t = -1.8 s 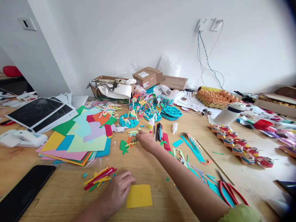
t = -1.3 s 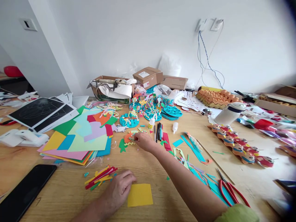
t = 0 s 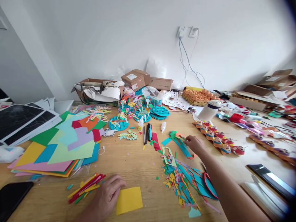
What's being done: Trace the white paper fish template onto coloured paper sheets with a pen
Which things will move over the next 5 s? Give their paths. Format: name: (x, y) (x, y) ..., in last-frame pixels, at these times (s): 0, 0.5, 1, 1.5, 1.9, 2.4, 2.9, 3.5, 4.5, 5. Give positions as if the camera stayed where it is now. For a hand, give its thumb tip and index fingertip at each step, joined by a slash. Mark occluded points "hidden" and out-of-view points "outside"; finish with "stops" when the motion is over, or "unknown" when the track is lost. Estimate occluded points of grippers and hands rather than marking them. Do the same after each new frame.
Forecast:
pale green and yellow paper cutouts: (128, 136) (128, 136) (125, 136) (123, 137) (122, 136) (123, 139) (159, 127) (181, 133) (184, 138) (184, 138)
right hand: (185, 140)/(185, 141) (141, 137)/(139, 137) unknown

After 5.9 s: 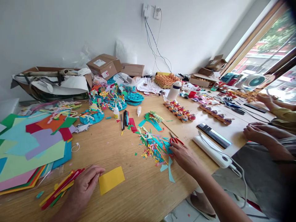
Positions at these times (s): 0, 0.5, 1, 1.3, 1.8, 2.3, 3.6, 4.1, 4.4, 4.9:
red-handled scissors: (175, 141) (175, 141) (174, 140) (175, 142) (181, 141) (183, 151) stops
left hand: (99, 173)/(105, 174) (100, 173)/(105, 173) (100, 173)/(105, 173) (99, 173)/(104, 174) (99, 173)/(104, 172) (92, 193)/(105, 184) (109, 194)/(111, 178) (108, 186)/(112, 169) (107, 184)/(112, 171) (103, 183)/(110, 170)
right hand: (173, 152)/(169, 153) (173, 149)/(171, 149) (175, 148)/(169, 146) (175, 145)/(174, 145) (185, 146)/(183, 143) (181, 151)/(181, 149) (115, 176)/(114, 171) (116, 175)/(113, 173) (114, 178)/(113, 173) (114, 178)/(109, 176)

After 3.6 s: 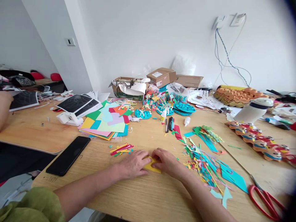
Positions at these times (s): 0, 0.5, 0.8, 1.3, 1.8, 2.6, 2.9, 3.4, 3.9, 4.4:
small yellow paper sheet: (151, 165) (151, 164) (150, 165) (148, 160) (149, 160) (153, 161) (152, 161) (148, 160) (150, 161) (150, 161)
white paper fish template: (135, 119) (135, 119) (135, 119) (135, 119) (135, 119) (135, 119) (135, 119) (135, 119) (136, 118) (140, 123)
left hand: (147, 175)/(151, 163) (148, 168)/(153, 157) (147, 167)/(152, 159) (146, 162)/(152, 156) (143, 156)/(146, 150) (145, 164)/(150, 168) (144, 165)/(151, 171) (134, 122)/(135, 118) (136, 121)/(135, 118) (140, 128)/(139, 124)
right hand: (154, 164)/(154, 160) (155, 164)/(153, 161) (153, 166)/(153, 161) (154, 165)/(151, 160) (153, 157)/(152, 157) (165, 168)/(155, 168) (163, 168)/(155, 171) (153, 165)/(149, 170) (159, 164)/(152, 167) (161, 163)/(154, 167)

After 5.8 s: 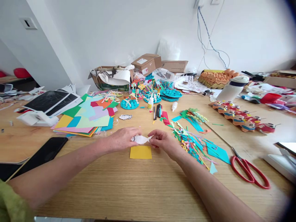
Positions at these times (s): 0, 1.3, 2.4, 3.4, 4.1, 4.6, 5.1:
small yellow paper sheet: (141, 152) (141, 152) (144, 153) (126, 115) (127, 115) (128, 115) hidden
white paper fish template: (141, 139) (140, 152) (147, 147) (150, 144) (147, 143) stops
left hand: (137, 143)/(140, 138) (130, 158)/(135, 154) (137, 154)/(139, 149) (125, 116)/(125, 114) (125, 119)/(124, 117) (126, 119)/(126, 117) (126, 113)/(126, 110)
right hand: (149, 140)/(149, 137) (150, 152)/(147, 152) (154, 150)/(154, 150) (158, 149)/(155, 148) (157, 147)/(153, 150) (154, 146)/(151, 148) (154, 144)/(151, 146)

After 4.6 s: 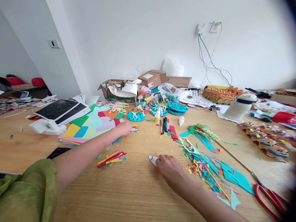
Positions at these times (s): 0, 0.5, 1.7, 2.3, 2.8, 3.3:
small yellow paper sheet: (135, 127) hidden (155, 196) (142, 167) (144, 161) (133, 147)
white paper fish template: (154, 160) (154, 160) (131, 129) stops
left hand: (133, 131)/(132, 129) (134, 125)/(133, 123) (150, 189)/(154, 188) (135, 162)/(145, 159) (140, 166)/(146, 149) (126, 143)/(133, 132)
right hand: (164, 165)/(160, 167) (164, 163)/(160, 164) (138, 130)/(135, 129) (136, 139)/(134, 144) (147, 160)/(147, 154) (144, 158)/(140, 154)

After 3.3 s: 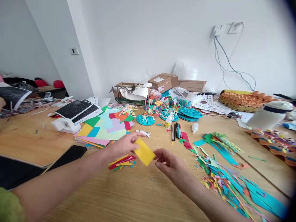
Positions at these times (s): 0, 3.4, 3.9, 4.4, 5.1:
small yellow paper sheet: (144, 152) hidden hidden hidden (246, 159)
small dark green paper sheet: (129, 118) hidden hidden hidden (268, 170)

